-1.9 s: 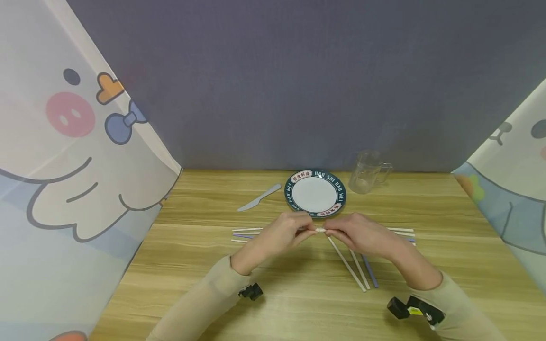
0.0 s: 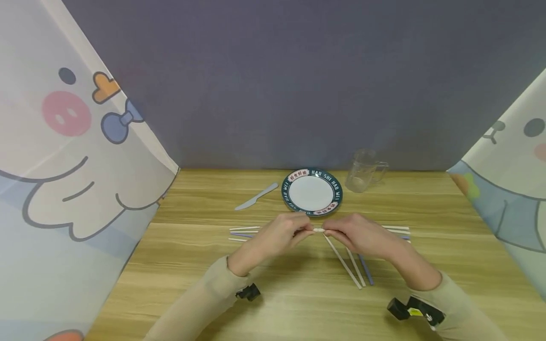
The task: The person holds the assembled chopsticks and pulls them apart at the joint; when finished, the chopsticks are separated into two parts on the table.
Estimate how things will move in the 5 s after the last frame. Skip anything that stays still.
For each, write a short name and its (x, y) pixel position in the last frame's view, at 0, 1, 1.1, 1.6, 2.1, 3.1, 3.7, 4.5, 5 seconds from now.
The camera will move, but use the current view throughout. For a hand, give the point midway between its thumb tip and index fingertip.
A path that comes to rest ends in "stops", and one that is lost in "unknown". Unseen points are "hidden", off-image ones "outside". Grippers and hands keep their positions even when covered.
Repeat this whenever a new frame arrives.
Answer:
white chopstick half: (314, 230) (287, 218) (290, 214) (259, 229) (250, 248) (249, 247) (245, 247) (240, 247) (240, 247)
white chopstick half: (322, 230) (352, 199) (343, 200) (381, 215) (386, 240) (389, 246) (393, 246) (400, 246) (400, 246)
left hand: (313, 237) (292, 223) (293, 222) (263, 235) (251, 254) (249, 254) (283, 238) (332, 247) (333, 257)
right hand: (331, 240) (355, 214) (355, 215) (382, 221) (396, 246) (395, 253) (376, 249) (344, 264) (342, 269)

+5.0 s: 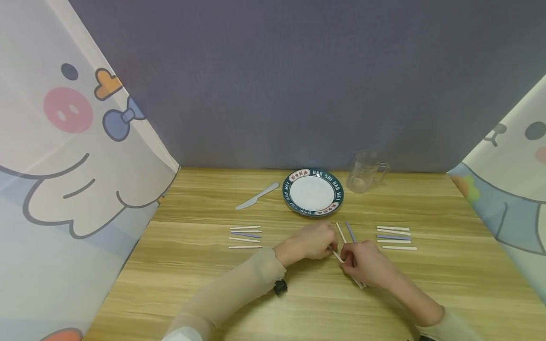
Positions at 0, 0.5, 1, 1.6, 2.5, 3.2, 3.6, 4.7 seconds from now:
white chopstick half: (334, 253) (332, 238) (324, 232) (324, 233) (322, 232) (322, 230) (322, 231) (272, 218)
white chopstick half: (350, 271) (345, 243) (331, 233) (330, 233) (328, 231) (328, 229) (327, 231) hidden
left hand: (335, 257) (337, 245) (330, 239) (325, 240) (324, 240) (323, 239) (323, 240) (281, 225)
right hand: (344, 269) (345, 250) (335, 244) stops

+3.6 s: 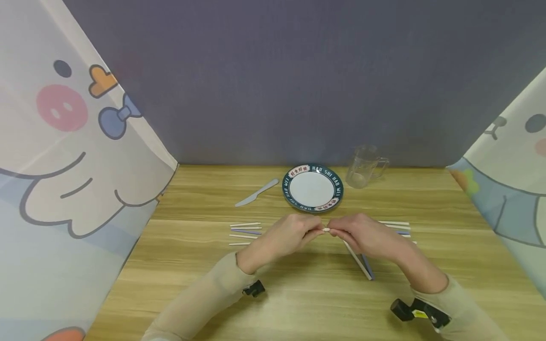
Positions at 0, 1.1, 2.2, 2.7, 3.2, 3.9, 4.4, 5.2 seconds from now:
white chopstick half: (323, 229) (274, 215) (254, 251) (252, 250) (242, 247) stops
white chopstick half: (329, 229) hidden (398, 244) (395, 250) (409, 251) stops
white chopstick half: (348, 245) (348, 245) (348, 245) (348, 245) (348, 245) (339, 237) (340, 241) (334, 229)
white chopstick half: (361, 266) (361, 266) (361, 266) (361, 266) (361, 266) (360, 267) (358, 267) (347, 231)
left hand: (324, 237) (281, 222) (254, 257) (249, 256) (273, 241) (339, 237) (344, 243) (333, 234)

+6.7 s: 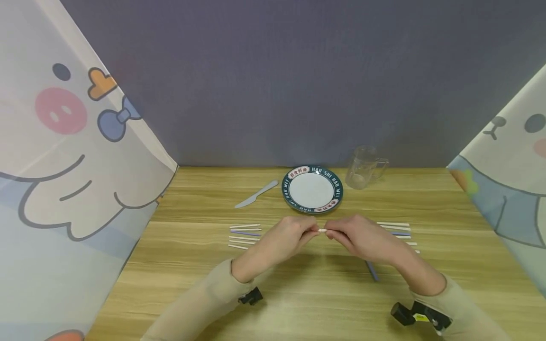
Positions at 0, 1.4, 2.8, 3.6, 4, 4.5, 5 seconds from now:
white chopstick half: (318, 230) (313, 230) (323, 223) stops
white chopstick half: (326, 230) (324, 230) (331, 223) stops
left hand: (318, 239) (320, 238) (325, 232) (326, 230) stops
right hand: (332, 243) (331, 243) (330, 234) (339, 234) stops

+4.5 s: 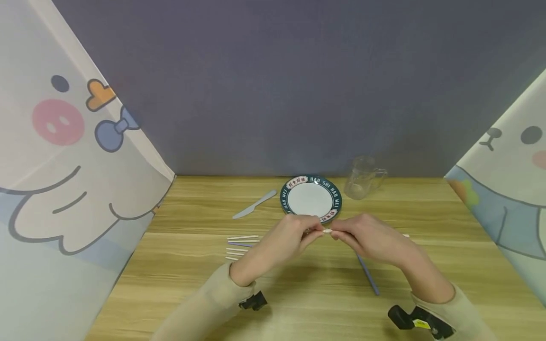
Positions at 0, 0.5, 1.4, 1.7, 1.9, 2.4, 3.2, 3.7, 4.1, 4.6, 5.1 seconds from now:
white chopstick half: (323, 231) (322, 233) (321, 229) (277, 214) (268, 222) (251, 245) (250, 273) (247, 270) (249, 265) (250, 256) (250, 256)
white chopstick half: (330, 231) (329, 232) (329, 228) (368, 217) (393, 209) (400, 238) (396, 268) (395, 269) (395, 269) (392, 268) hidden
left hand: (325, 238) (324, 238) (322, 236) (285, 222) (274, 226) (255, 249) (249, 279) (246, 276) (246, 271) (265, 247) (311, 231)

